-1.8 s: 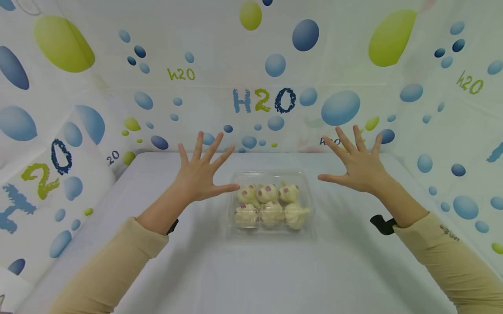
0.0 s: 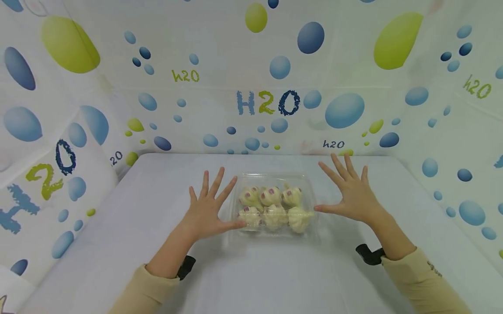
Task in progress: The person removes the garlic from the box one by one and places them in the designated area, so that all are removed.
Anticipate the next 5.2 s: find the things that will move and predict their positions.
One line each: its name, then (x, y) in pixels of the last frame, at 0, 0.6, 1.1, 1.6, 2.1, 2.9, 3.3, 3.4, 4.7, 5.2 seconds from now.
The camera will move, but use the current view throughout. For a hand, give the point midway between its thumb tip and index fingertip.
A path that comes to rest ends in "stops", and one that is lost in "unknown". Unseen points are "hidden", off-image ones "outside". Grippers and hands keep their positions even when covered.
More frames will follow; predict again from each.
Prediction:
right hand: (312, 186) (307, 194) unknown

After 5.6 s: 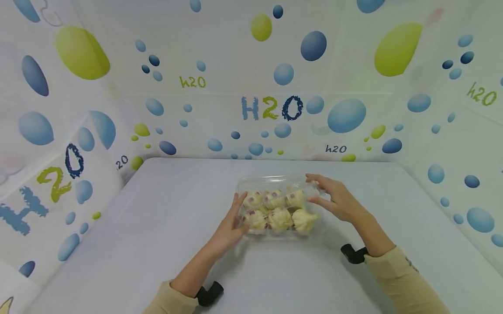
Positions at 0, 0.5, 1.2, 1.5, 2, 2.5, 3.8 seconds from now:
clear plastic box's hinged lid: (278, 191) (279, 177) (280, 167) (279, 163) (276, 156) (274, 161) (274, 171)
right hand: (299, 187) (309, 172) (308, 157) (303, 153) (302, 156) (301, 165) (313, 169)

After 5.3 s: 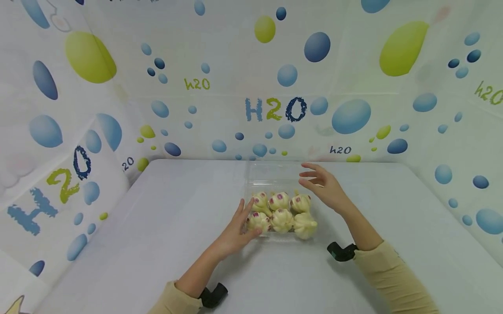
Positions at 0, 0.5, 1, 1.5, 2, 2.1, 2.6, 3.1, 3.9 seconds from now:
right hand: (295, 173) (282, 179) (270, 182) (262, 186) (251, 188) (250, 189) (247, 192) (246, 197) (251, 198)

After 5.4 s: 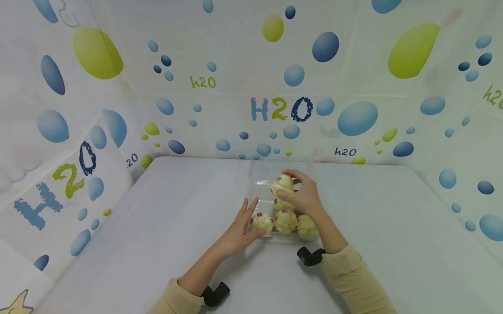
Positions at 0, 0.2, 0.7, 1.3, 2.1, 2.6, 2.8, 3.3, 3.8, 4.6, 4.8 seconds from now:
white garlic bulb: (282, 186) (287, 185) (299, 183) (317, 180) (330, 181) (342, 180) (345, 180) (345, 185) (341, 193) (336, 200) (335, 200)
right hand: (274, 182) (278, 182) (290, 179) (309, 175) (324, 174) (337, 172) (341, 172) (341, 177) (337, 184) (329, 193) (328, 195)

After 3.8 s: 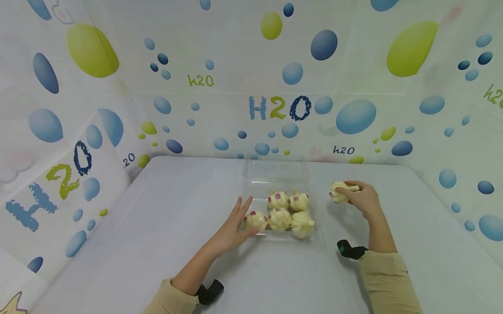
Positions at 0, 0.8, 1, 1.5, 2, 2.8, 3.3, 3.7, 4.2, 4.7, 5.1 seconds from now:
white garlic bulb: (340, 193) (335, 200) stops
right hand: (335, 184) (328, 193) (327, 195) (326, 196) (328, 194) (333, 186) (332, 179) (326, 177) (308, 178) (291, 183) (279, 187)

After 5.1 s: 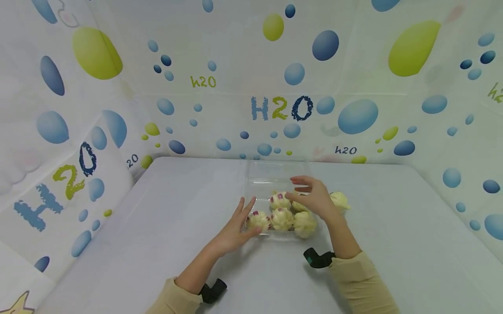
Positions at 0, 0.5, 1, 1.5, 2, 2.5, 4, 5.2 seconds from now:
white garlic bulb: (281, 201) (281, 201) (279, 201) (275, 198) (274, 196) (275, 196) (283, 188) (303, 186)
right hand: (282, 187) (272, 193) (269, 195) (264, 196) (263, 195) (264, 196) (274, 186) (294, 182)

